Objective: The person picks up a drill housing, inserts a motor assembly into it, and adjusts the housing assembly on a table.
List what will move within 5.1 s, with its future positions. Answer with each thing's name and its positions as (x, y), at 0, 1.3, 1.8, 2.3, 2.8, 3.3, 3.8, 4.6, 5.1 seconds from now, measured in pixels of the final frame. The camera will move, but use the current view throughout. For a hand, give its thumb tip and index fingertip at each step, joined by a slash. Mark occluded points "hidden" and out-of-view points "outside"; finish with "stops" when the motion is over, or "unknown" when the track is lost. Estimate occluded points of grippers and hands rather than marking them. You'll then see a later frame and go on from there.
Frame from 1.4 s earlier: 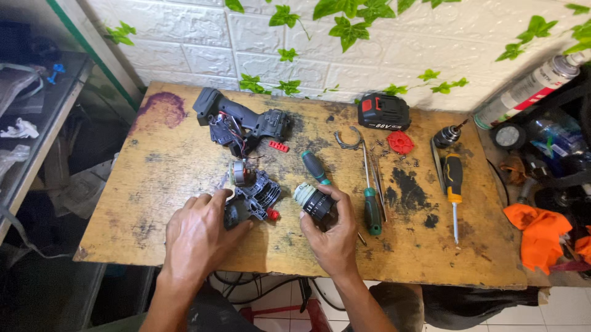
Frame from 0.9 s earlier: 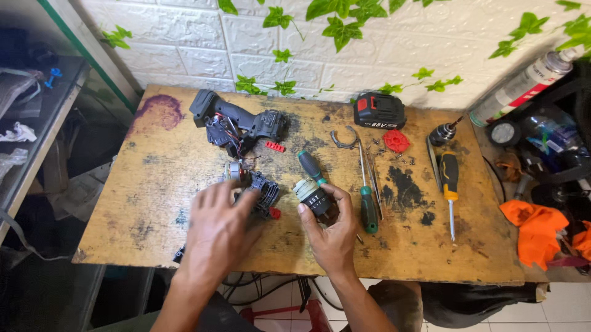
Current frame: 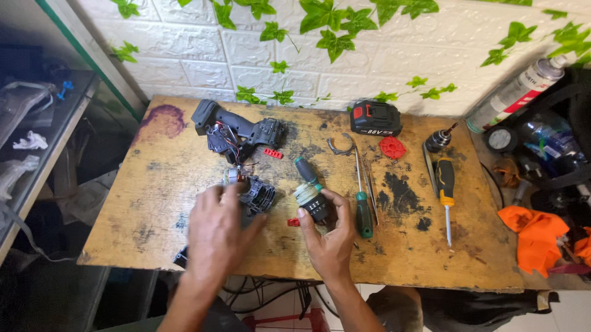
open grey drill housing half: (249, 205) (243, 230) (243, 229) (243, 229) (248, 232) (265, 226) (262, 218) stops
white gearbox with black clutch ring: (313, 203) (282, 187) (284, 192) (282, 193) (288, 190) (305, 182) (305, 183) (289, 167) (257, 128)
silver electric motor with wires: (235, 177) (235, 177) (235, 177) (235, 177) (235, 177) (235, 177) (232, 179) (224, 146) (214, 134)
left hand: (265, 218)/(242, 185) (262, 200)/(263, 173) (270, 207)/(273, 171) (270, 204)/(271, 174) (274, 204)/(275, 163) (284, 194)/(269, 149) (236, 198)/(232, 162) (224, 153)/(225, 134) (182, 118)/(200, 119)
right hand: (303, 212)/(321, 193) (288, 195)/(295, 177) (291, 195)/(295, 183) (292, 194)/(294, 186) (304, 187)/(302, 182) (322, 183)/(321, 176) (323, 185)/(321, 176) (307, 165)/(302, 156) (280, 114)/(264, 121)

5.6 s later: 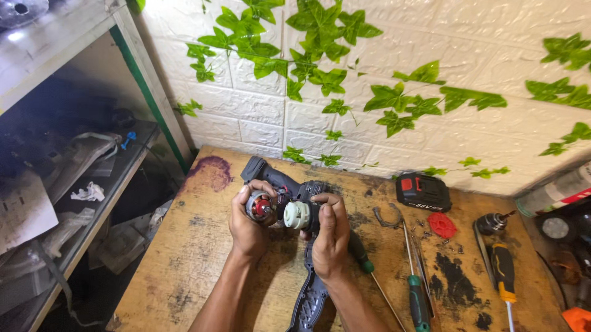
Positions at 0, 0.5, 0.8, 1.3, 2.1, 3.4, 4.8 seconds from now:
white gearbox with black clutch ring: (303, 216) (298, 221) (295, 224) (294, 228) (295, 226) (309, 225) (308, 235)
silver electric motor with wires: (261, 207) (254, 209) (251, 214) (250, 215) (251, 209) (281, 223) (285, 227)
left hand: (245, 190)/(270, 194) (244, 189)/(267, 203) (244, 191)/(265, 209) (245, 190)/(265, 210) (243, 188)/(264, 202) (265, 215)/(286, 209) (272, 213)/(293, 212)
right hand: (328, 207)/(313, 203) (323, 212)/(309, 207) (320, 217)/(306, 209) (320, 220)/(306, 211) (321, 219)/(307, 210) (332, 224)/(326, 209) (313, 242)/(314, 220)

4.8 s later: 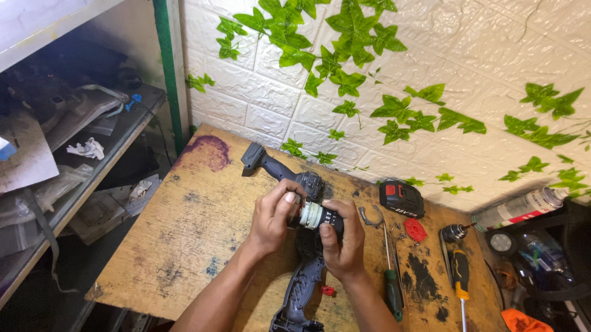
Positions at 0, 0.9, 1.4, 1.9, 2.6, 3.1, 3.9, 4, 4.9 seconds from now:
white gearbox with black clutch ring: (319, 219) (330, 222) (329, 224) (327, 224) (326, 224) (320, 226) (328, 226) (330, 226) (323, 222)
silver electric motor with wires: (294, 210) (297, 211) (300, 214) (297, 213) (299, 214) (300, 218) (305, 220) (304, 219) (295, 215)
left hand: (290, 194)/(305, 197) (322, 235)/(317, 210) (326, 240)/(318, 215) (325, 239)/(318, 215) (328, 238)/(317, 215) (299, 194)/(315, 211) (329, 244)/(324, 215) (330, 245)/(322, 217) (322, 242)/(315, 216)
right hand: (326, 225)/(325, 206) (355, 237)/(350, 231) (353, 230)/(346, 240) (347, 236)/(343, 238) (347, 234)/(342, 247) (339, 226)/(324, 217) (351, 219)/(334, 210) (360, 223)/(342, 210) (348, 222)/(336, 234)

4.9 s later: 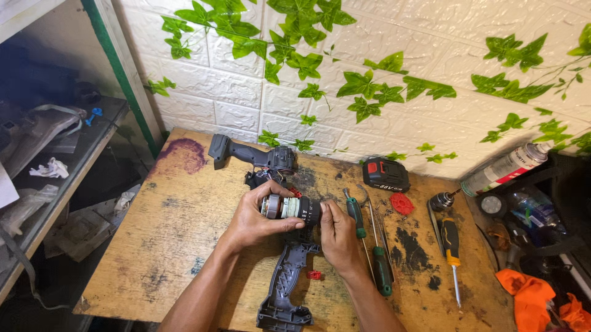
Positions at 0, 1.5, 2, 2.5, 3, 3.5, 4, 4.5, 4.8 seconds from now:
white gearbox with black clutch ring: (301, 209) (312, 206) (313, 206) (319, 204) (312, 207) (308, 206) (298, 210) (299, 218) (300, 224)
silver electric motor with wires: (272, 207) (288, 203) (288, 204) (294, 200) (286, 203) (282, 202) (265, 212) (277, 215) (279, 217)
left hand: (301, 230)/(291, 205) (276, 206)/(277, 199) (276, 212)/(277, 199) (280, 214)/(277, 198) (275, 206)/(275, 203) (286, 214)/(275, 179) (295, 230)/(288, 200) (284, 204)/(293, 202) (275, 197)/(283, 194)
right hand: (325, 207)/(316, 220) (334, 198)/(316, 197) (333, 199)/(315, 195) (339, 196)/(317, 193) (333, 200)/(316, 198) (323, 203)/(311, 192) (315, 211)/(308, 189) (302, 223)/(298, 203) (283, 236)/(291, 208)

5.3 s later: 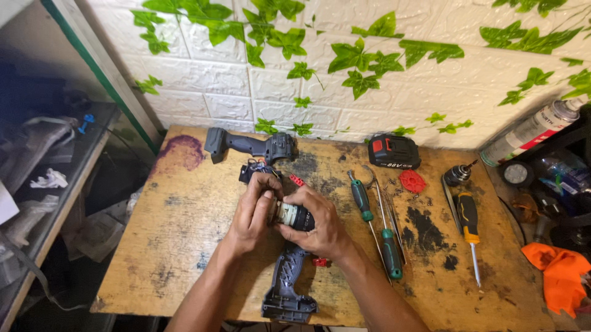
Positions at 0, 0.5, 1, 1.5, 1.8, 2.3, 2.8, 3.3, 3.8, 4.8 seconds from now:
white gearbox with black clutch ring: (295, 217) (296, 217) (306, 208) (309, 212) (311, 213) (311, 213) (312, 214) (304, 218) (305, 223) (301, 218)
silver electric motor with wires: (274, 211) (275, 210) (277, 200) (281, 213) (282, 212) (283, 212) (284, 212) (273, 219) (280, 225) (271, 223)
left hand: (266, 192)/(279, 190) (272, 188)/(280, 179) (284, 219)/(285, 186) (296, 231)/(299, 196) (297, 233)/(300, 198) (293, 233)/(293, 197) (297, 233)/(297, 197) (258, 182)/(284, 207) (273, 186)/(293, 217) (265, 184)/(282, 212)
right hand: (278, 226)/(285, 201) (284, 230)/(289, 201) (290, 216)/(297, 193) (296, 218)/(299, 200) (298, 217)/(299, 200) (297, 219)/(301, 199) (297, 220)/(302, 200) (290, 224)/(293, 202) (292, 218)/(292, 210) (288, 228)/(294, 201)

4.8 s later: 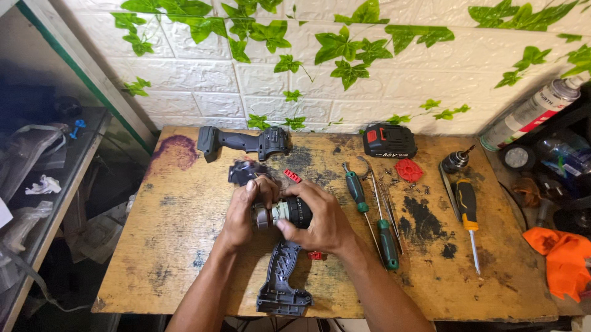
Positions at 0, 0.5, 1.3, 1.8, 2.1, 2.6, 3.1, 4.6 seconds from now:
white gearbox with black clutch ring: (291, 212) (289, 212) (290, 213) (289, 211) (275, 204) (274, 204) (276, 204) (282, 200)
silver electric motor with wires: (261, 218) (263, 216) (263, 217) (260, 215) (243, 212) (243, 211) (245, 211) (254, 205)
left hand: (253, 179)/(272, 207) (253, 183)/(271, 208) (254, 183)/(271, 209) (249, 181)/(269, 207) (225, 172)/(250, 198) (224, 172)/(251, 197) (223, 173)/(253, 198) (279, 218)/(277, 186)
right hand: (279, 222)/(284, 194) (279, 222)/(280, 195) (279, 225)/(281, 198) (281, 224)/(280, 196) (302, 194)/(298, 198) (300, 195)/(298, 200) (301, 196)/(300, 205) (305, 188)/(304, 198)

